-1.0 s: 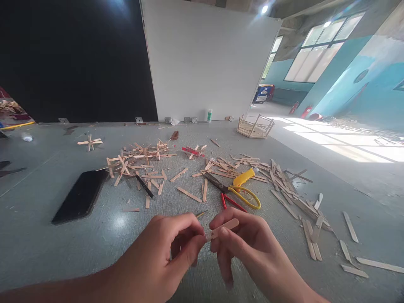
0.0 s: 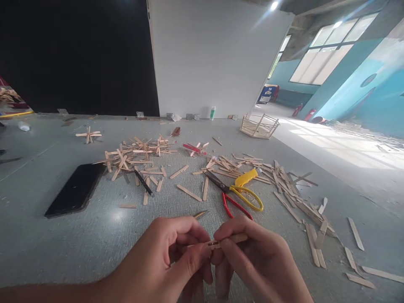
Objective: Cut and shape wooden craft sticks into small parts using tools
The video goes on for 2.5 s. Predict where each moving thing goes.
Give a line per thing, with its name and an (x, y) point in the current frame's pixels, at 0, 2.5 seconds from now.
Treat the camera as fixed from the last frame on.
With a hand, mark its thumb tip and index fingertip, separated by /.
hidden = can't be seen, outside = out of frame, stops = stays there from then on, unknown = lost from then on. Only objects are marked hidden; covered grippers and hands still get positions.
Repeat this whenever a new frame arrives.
short notched craft stick: (230, 241) (225, 250)
left hand: (220, 238)/(213, 259) (216, 254)/(217, 247)
right hand: (217, 234)/(214, 247) (230, 231)/(220, 229)

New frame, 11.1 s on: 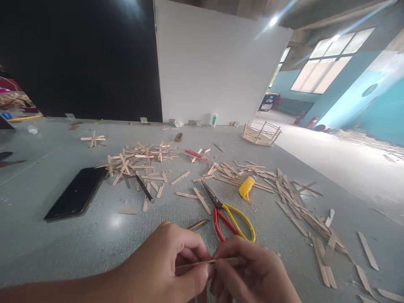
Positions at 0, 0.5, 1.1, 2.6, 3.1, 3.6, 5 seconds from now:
short notched craft stick: hidden (225, 260) (227, 258) (226, 278) (218, 278) (219, 278) (220, 238)
left hand: (215, 273)/(210, 286) (208, 269)/(195, 294) (222, 267)/(206, 297) (217, 272)/outside (214, 268)/outside (230, 277)/outside (204, 234)/(191, 268)

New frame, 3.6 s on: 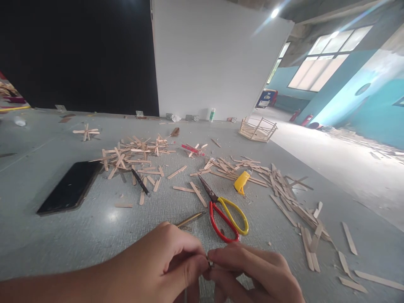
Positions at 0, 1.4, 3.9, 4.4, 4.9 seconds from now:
short notched craft stick: (213, 264) (215, 228) (199, 212) hidden hidden
left hand: (224, 263)/(212, 300) (200, 224)/(187, 256) (190, 214)/(185, 240) (172, 192)/(170, 188) unknown
right hand: (210, 266)/(205, 265) (217, 237)/(214, 220) unknown

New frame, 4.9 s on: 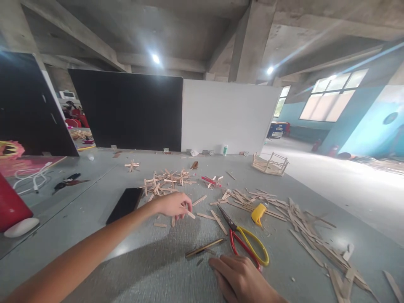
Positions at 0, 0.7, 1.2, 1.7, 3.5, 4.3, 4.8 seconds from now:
scissors with red and yellow handles: (237, 231) (237, 231) (237, 231) (237, 231) (237, 231) (242, 225) (242, 224)
long craft stick: (205, 216) (205, 216) (205, 216) (201, 218) (180, 204) stops
right hand: (220, 268)/(211, 274) (219, 270)/(213, 275) (219, 268)/(213, 274) (218, 270)/(214, 276) (219, 268)/(217, 277) (238, 245)/(229, 227) (231, 246)/(221, 244)

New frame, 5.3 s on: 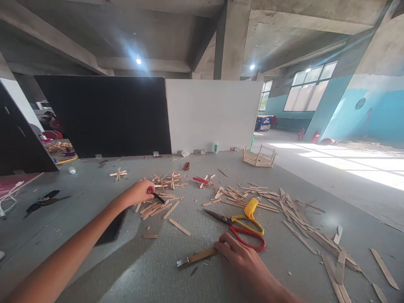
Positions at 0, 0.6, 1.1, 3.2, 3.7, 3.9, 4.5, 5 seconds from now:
black pen: (157, 197) hidden hidden hidden (223, 221) (221, 223) (230, 218) (229, 221)
slim brass utility knife: (198, 257) (198, 255) (209, 238) hidden hidden hidden hidden hidden
left hand: (158, 196)/(158, 190) (168, 212)/(168, 205) (179, 211)/(179, 203) unknown
right hand: (229, 253)/(215, 252) (227, 249)/(216, 255) (241, 244)/(228, 241) unknown

